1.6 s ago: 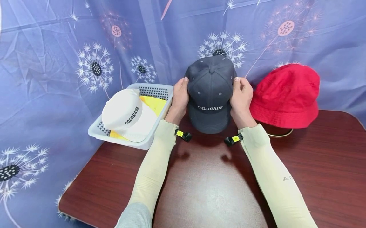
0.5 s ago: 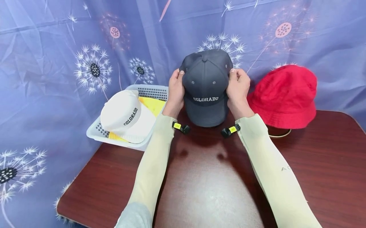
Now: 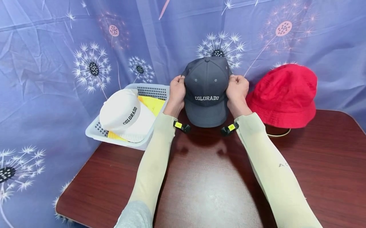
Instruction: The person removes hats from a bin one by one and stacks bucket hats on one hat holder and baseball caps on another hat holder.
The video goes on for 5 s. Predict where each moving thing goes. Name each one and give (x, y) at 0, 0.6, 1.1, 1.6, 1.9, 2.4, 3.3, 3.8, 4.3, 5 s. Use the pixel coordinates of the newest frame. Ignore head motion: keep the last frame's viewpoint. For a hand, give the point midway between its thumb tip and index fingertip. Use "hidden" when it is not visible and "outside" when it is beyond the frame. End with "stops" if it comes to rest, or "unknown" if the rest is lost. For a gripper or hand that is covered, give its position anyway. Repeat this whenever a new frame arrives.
dark gray Colorado baseball cap: (206, 90) (207, 94) (206, 97) (207, 98) (207, 98) (207, 98) (207, 98) (208, 97) stops
left hand: (188, 76) (190, 82) (189, 87) (191, 88) (190, 88) (187, 91) (188, 88) (188, 87) (186, 88) (187, 85)
right hand: (233, 79) (233, 84) (232, 90) (231, 91) (231, 91) (230, 92) (233, 93) (233, 93) (232, 94) (231, 91)

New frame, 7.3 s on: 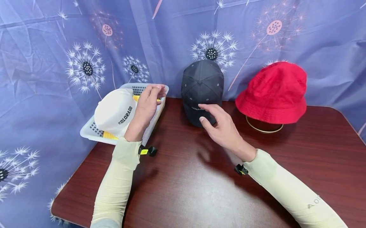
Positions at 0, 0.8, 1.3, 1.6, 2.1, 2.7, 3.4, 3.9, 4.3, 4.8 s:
left hand: (163, 86) (144, 84) (131, 81) (125, 83) (118, 83) (109, 85) (108, 88) (108, 92) (112, 98) (114, 100)
right hand: (202, 112) (186, 121) (177, 124) (174, 126) (167, 128) (156, 131) (146, 134) (142, 135) (137, 138) (134, 142)

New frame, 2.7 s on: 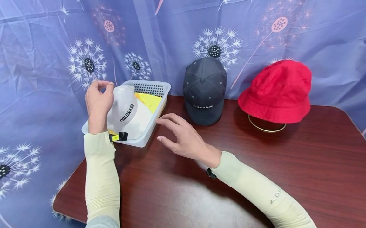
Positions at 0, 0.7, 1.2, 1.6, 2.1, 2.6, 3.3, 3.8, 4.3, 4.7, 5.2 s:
white Colorado baseball cap: (124, 112) (124, 112) (124, 112) (124, 111) (124, 111) (124, 110) (126, 108) (125, 103) (124, 99) (121, 97) hidden
left hand: (111, 82) (110, 85) (109, 89) (114, 95) (116, 97) (116, 96) (116, 93) (110, 88) (104, 83) (99, 80) (98, 76)
right hand: (158, 129) (148, 132) (144, 133) (139, 136) (136, 140) stops

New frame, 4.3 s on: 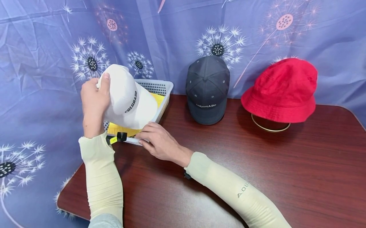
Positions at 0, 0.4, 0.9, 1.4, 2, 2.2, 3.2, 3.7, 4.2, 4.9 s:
white Colorado baseball cap: (126, 98) (123, 94) (124, 89) (127, 87) (132, 87) (137, 87) (148, 92) (152, 96) (158, 99) (168, 104)
left hand: (107, 82) (102, 79) (101, 75) (104, 74) (108, 74) (111, 74) (121, 69) (125, 70) (132, 72) (146, 75)
right hand: (139, 140) (139, 140) (139, 140) (139, 140) (139, 141) (140, 143) (146, 137) (182, 118) (205, 102) (206, 119)

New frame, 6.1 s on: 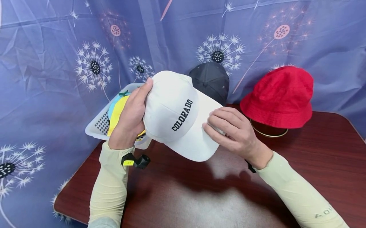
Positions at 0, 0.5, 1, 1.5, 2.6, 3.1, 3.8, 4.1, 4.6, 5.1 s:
white Colorado baseball cap: (180, 114) (182, 117) (183, 110) (195, 87) (206, 83) (205, 81) (202, 78) (204, 79) stops
left hand: (160, 82) (159, 83) (151, 89) (157, 91) (182, 98) (174, 92) (152, 81) (149, 80) (146, 81) (154, 82)
right hand: (209, 124) (214, 120) (222, 110) (230, 100) (231, 95) (233, 94) (240, 90) (245, 88) (251, 85) (252, 85)

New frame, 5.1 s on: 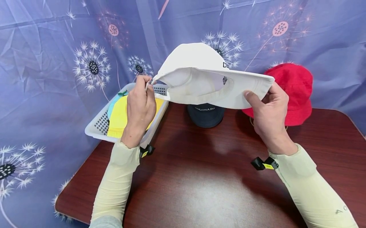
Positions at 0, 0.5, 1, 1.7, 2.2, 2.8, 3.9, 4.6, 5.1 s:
white Colorado baseball cap: (205, 77) (207, 76) (208, 76) (204, 74) (200, 82) (186, 99) (177, 102) (173, 111) (188, 123)
left hand: (152, 82) (159, 86) (165, 88) (162, 103) (162, 88) (146, 81) (138, 76) (133, 76) (155, 89)
right hand: (251, 83) (250, 85) (250, 86) (249, 90) (242, 101) (217, 124) (208, 131) (228, 102) (225, 100)

